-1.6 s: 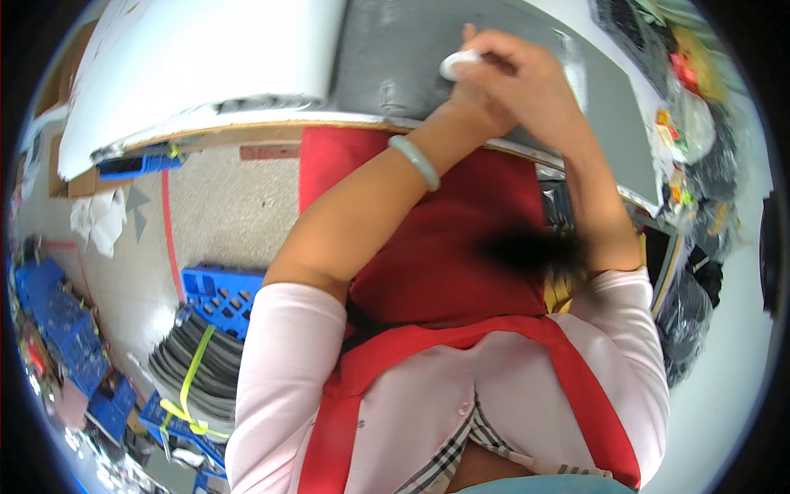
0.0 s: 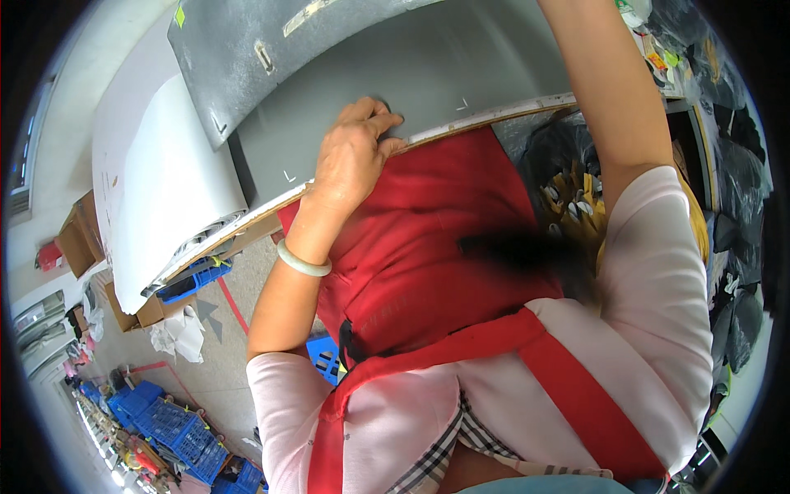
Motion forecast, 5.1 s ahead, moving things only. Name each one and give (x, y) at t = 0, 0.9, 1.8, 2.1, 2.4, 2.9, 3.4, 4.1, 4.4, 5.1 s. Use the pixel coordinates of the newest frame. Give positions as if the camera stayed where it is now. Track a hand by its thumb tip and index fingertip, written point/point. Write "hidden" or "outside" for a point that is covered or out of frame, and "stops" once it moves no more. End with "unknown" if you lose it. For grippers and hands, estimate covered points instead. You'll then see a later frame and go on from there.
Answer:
gray slotted marking template: (309, 25) outside (623, 27) (649, 65) (661, 76) (681, 127) (684, 133) (674, 124) (675, 117) (688, 131)
round white chalk: hidden hidden (686, 67) (702, 117) (709, 139) (710, 195) (707, 200) (705, 196) (706, 190) (710, 201)
dark blue rag: hidden hidden hidden hidden hidden (663, 83) (637, 86) (474, 17) (458, 9) (618, 50)
gray sheet with white backing: (407, 80) (393, 64) (430, 58) (328, 30) (428, 58) (475, 42) stops
left hand: (396, 141)/(393, 119) (518, 73)/(507, 74) (548, 61)/(546, 58) outside (537, 62)/(538, 38) (596, 91)/(598, 80) (633, 86)/(632, 69) (435, 36)/(442, 19) (424, 33)/(425, 23) (600, 49)/(599, 38)

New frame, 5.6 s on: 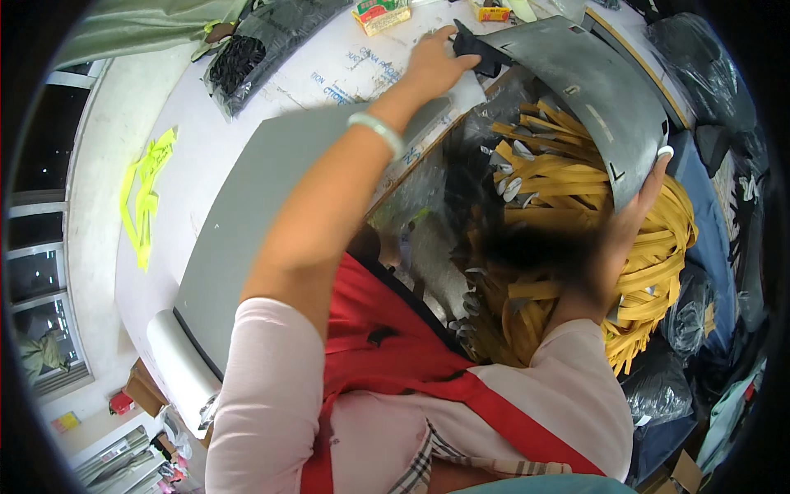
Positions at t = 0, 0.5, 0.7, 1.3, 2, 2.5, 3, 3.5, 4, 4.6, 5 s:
gray slotted marking template: (592, 80) (585, 65) (572, 58) outside (280, 73) (251, 229) (245, 263) (247, 273) (248, 277) (249, 281) (247, 285)
round white chalk: (665, 152) (662, 139) (658, 127) (613, 52) outside (225, 163) (241, 177) (249, 212) (251, 223) (259, 215) hidden
gray sheet with white backing: (284, 185) (281, 202) (271, 208) (199, 240) (211, 328) (176, 373) stops
left hand: (474, 61)/(453, 35) (353, 218)/(343, 192) (345, 208)/(342, 187) (152, 284)/(146, 276) (189, 417)/(191, 418) (184, 383)/(176, 377) (249, 350)/(235, 339) (250, 353)/(237, 344) (251, 353)/(240, 346) stops
right hand: (667, 155)/(651, 130) (662, 140)/(642, 113) (657, 130)/(635, 103) (609, 53)/(578, 38) (365, 19)/(363, 28) (221, 168)/(232, 168) (238, 177)/(246, 174) (246, 213)/(258, 213) (245, 219)/(255, 219) (250, 211)/(257, 210) (245, 216)/(251, 215)

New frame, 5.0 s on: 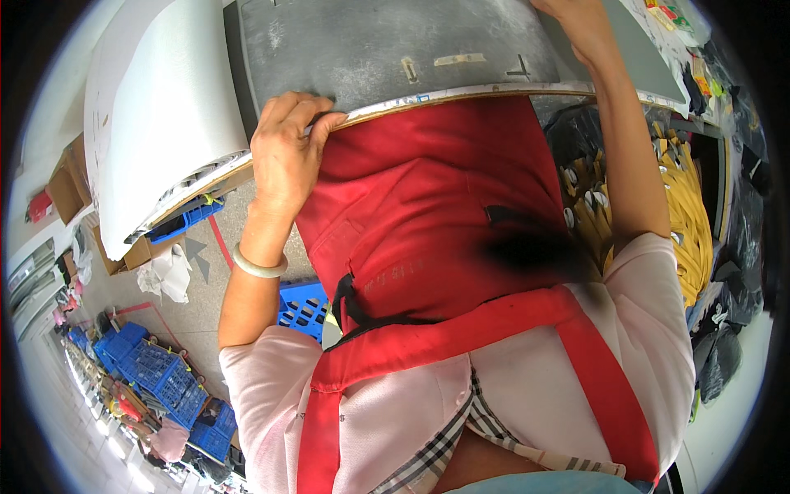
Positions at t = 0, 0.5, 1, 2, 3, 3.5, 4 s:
round white chalk: hidden hidden hidden outside (530, 63) (533, 12) outside
left hand: (341, 118)/(327, 106) (344, 116)/(329, 106) (335, 118)/(324, 107) (449, 27)/(445, 25) (440, 26)/(440, 5) (436, 26)/(443, 3) (443, 34)/(446, 10)
right hand: outside outside outside outside (528, 64)/(533, 58) (527, 16)/(529, 11) outside

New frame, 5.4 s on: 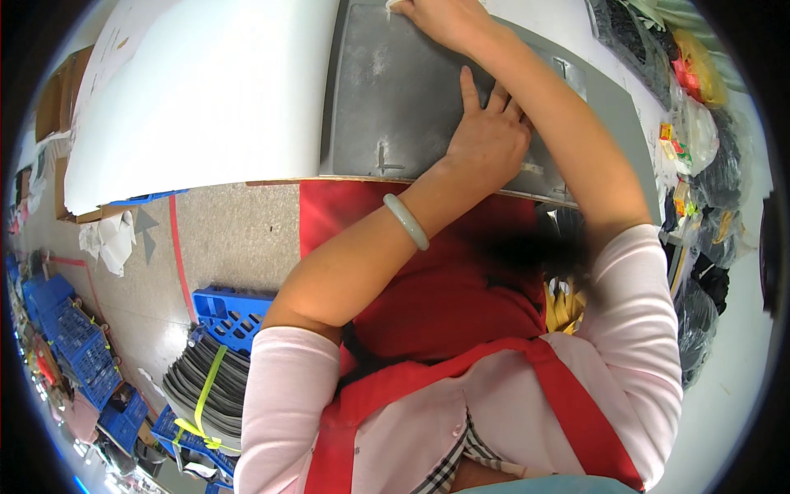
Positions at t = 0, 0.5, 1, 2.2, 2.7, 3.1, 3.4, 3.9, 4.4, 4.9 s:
gray slotted marking template: (463, 99) (463, 99) (463, 99) (463, 99) (485, 103) (558, 82) (627, 114) (579, 73) (633, 34) (569, 47)
round white chalk: (394, 5) (395, 13) (391, 144) (583, 95) (600, 89) hidden hidden hidden (712, 121) (680, 101)
gray sheet with white backing: (615, 123) (615, 123) (615, 123) (615, 123) (615, 123) (615, 123) (485, 100) (451, 100) (358, 21) (218, 71)
left hand: (521, 131)/(518, 109) (522, 133)/(524, 104) (527, 136)/(533, 105) (515, 122)/(518, 102) (518, 119)/(525, 101) (476, 174)/(483, 158) (476, 178)/(482, 165) (575, 176)/(577, 170) outside (108, 166)/(110, 179)
right hand: (394, 3)/(405, 1) (397, 2)/(404, 4) (388, 135)/(400, 134) (577, 90)/(578, 91) (602, 91)/(596, 85) (678, 61)/(661, 39) (702, 96)/(681, 70) (693, 91)/(671, 70) (716, 123)/(693, 92) (678, 104)/(650, 85)

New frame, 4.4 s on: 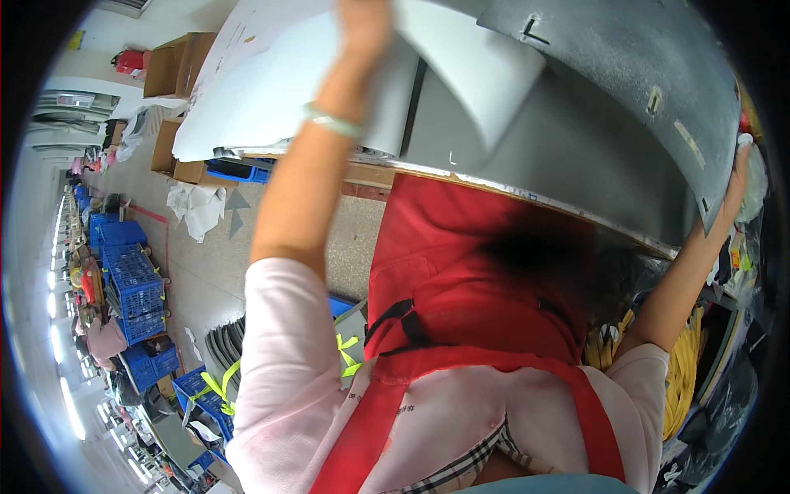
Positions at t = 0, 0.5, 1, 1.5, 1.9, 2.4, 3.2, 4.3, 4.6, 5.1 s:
gray slotted marking template: (654, 62) (618, 88) (558, 120) (555, 132) (551, 138) (542, 141) (542, 133) stops
round white chalk: (744, 141) (720, 132) (651, 121) (638, 154) (644, 160) (641, 166) (636, 171) (608, 207) (620, 205) (629, 141)
gray sheet with white backing: (463, 62) (349, 81) (362, 70) stops
left hand: outside/(374, 1) (242, 121)/(238, 133) (453, 137)/(458, 128) (482, 164)/(477, 141) (477, 173)/(474, 148) (474, 175)/(469, 160) (466, 169)/(462, 159) (570, 148)/(571, 138) stops
right hand: (745, 139)/(727, 118) (717, 134)/(696, 123) (654, 122)/(647, 119) (638, 152)/(640, 151) (643, 161)/(643, 170) (641, 165)/(641, 171) (642, 161)/(641, 167) (608, 206)/(612, 204) (616, 203)/(621, 203) (630, 142)/(633, 148)

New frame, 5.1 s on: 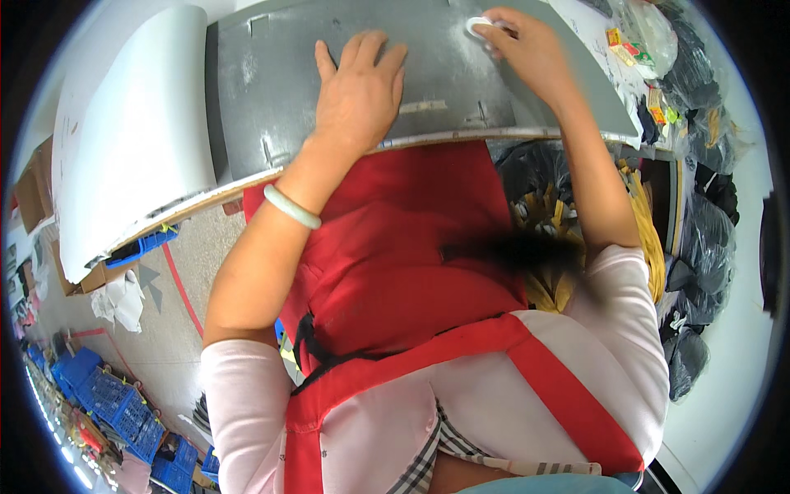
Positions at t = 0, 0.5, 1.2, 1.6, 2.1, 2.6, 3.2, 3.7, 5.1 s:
gray slotted marking template: (364, 72) (364, 72) (364, 72) (364, 72) (364, 72) (364, 72) (364, 72) (364, 72) (385, 30)
round white chalk: (479, 27) outside outside outside outside (275, 18) (288, 135) (287, 139) hidden
right hand: (480, 28)/(487, 33) outside outside outside (259, 12)/(272, 4) (271, 9)/(279, 6) (277, 128)/(286, 115) (288, 132)/(293, 115) outside

